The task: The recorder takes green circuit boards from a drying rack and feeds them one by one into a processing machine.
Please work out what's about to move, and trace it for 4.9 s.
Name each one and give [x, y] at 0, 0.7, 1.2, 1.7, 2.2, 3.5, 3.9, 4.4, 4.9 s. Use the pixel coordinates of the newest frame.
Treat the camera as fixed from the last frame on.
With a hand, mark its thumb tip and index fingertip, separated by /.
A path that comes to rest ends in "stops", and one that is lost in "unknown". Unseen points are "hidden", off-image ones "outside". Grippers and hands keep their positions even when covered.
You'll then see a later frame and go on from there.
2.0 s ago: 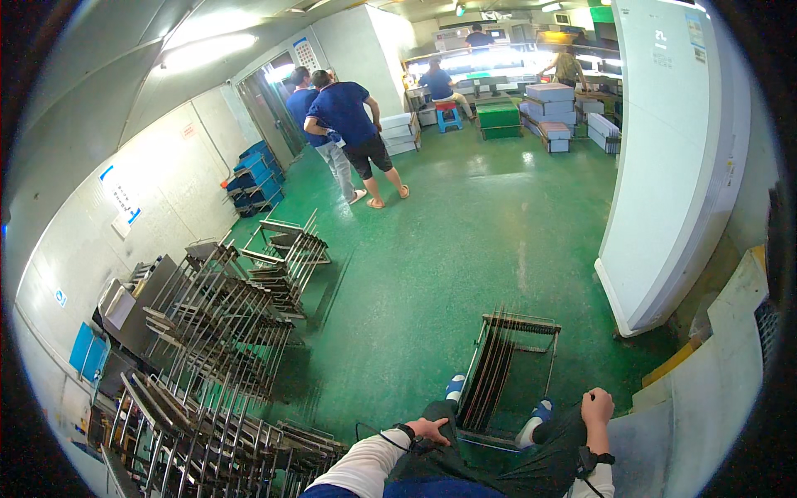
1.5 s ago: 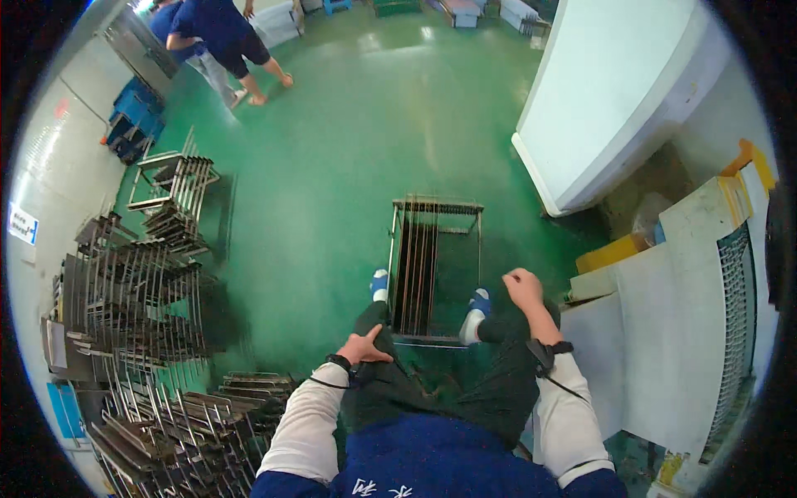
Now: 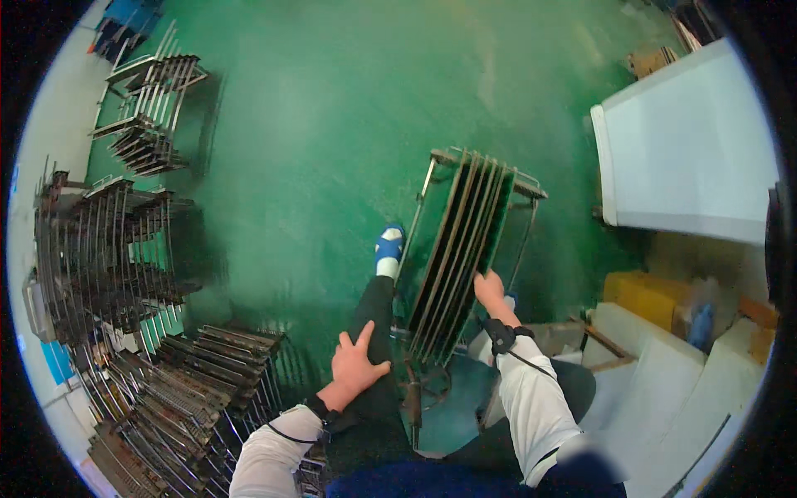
green circuit board: [483, 264] [574, 325] hidden hidden hidden hidden hidden hidden hidden
left hand: [387, 367]/[370, 323] [388, 361]/[368, 323] [380, 353]/[370, 315] [367, 337]/[361, 309] [361, 342]/[372, 318] [364, 349]/[358, 317] [386, 377]/[365, 331] [386, 373]/[369, 330] [381, 367]/[366, 328]
right hand: [478, 269]/[483, 266] [595, 330]/[592, 322] outside/[679, 489] [662, 491]/[665, 484] [673, 478]/[672, 466] [687, 460]/[690, 460] [685, 449]/[689, 451] [590, 316]/[591, 308] [463, 278]/[478, 265]

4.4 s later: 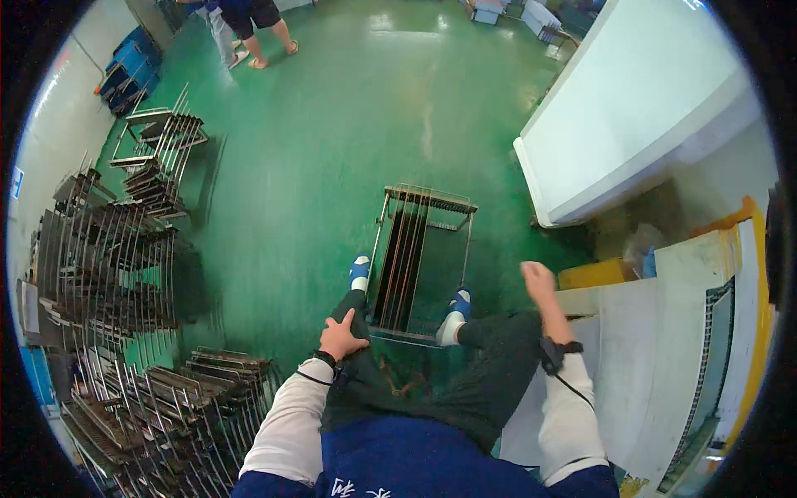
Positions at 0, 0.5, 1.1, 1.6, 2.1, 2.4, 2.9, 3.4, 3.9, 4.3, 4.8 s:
green circuit board: [415, 264] [415, 264] [430, 264] [434, 260] [472, 269] [537, 274] [678, 341] [695, 409] [686, 412] [691, 414] [694, 410]
left hand: [367, 345]/[350, 311] [363, 338]/[348, 307] [366, 337]/[352, 306] [368, 336]/[354, 308] [371, 331]/[355, 306] [373, 335]/[357, 307] [353, 329]/[355, 298] [359, 329]/[348, 296] [354, 327]/[346, 297] stops
right hand: [523, 265]/[526, 264] [420, 266]/[433, 261] [427, 279]/[432, 280] [435, 275]/[440, 277] [508, 273]/[505, 272] [584, 307]/[585, 296] [670, 405]/[670, 390] [654, 437]/[657, 432] [657, 426]/[655, 420] [664, 422]/[661, 417] [671, 417]/[669, 412]

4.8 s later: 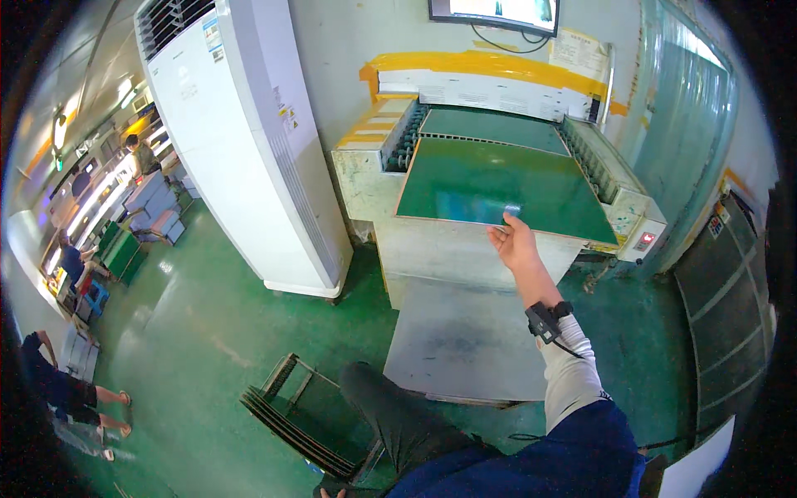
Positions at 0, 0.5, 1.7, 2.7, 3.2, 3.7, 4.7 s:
green circuit board: [501, 184] [505, 178] [501, 175] [501, 174] [504, 169] [510, 161] hidden
left hand: [341, 491]/[318, 485] [345, 491]/[319, 485] [340, 496]/[336, 484] [342, 493]/[331, 485] [349, 495]/[329, 488] [351, 485]/[328, 485] [362, 485]/[334, 485]
right hand: [505, 213]/[502, 215] [515, 202]/[512, 204] [509, 201]/[506, 204] [511, 196]/[508, 198] [510, 190]/[508, 196] [516, 182]/[511, 178] [349, 374]/[355, 366]

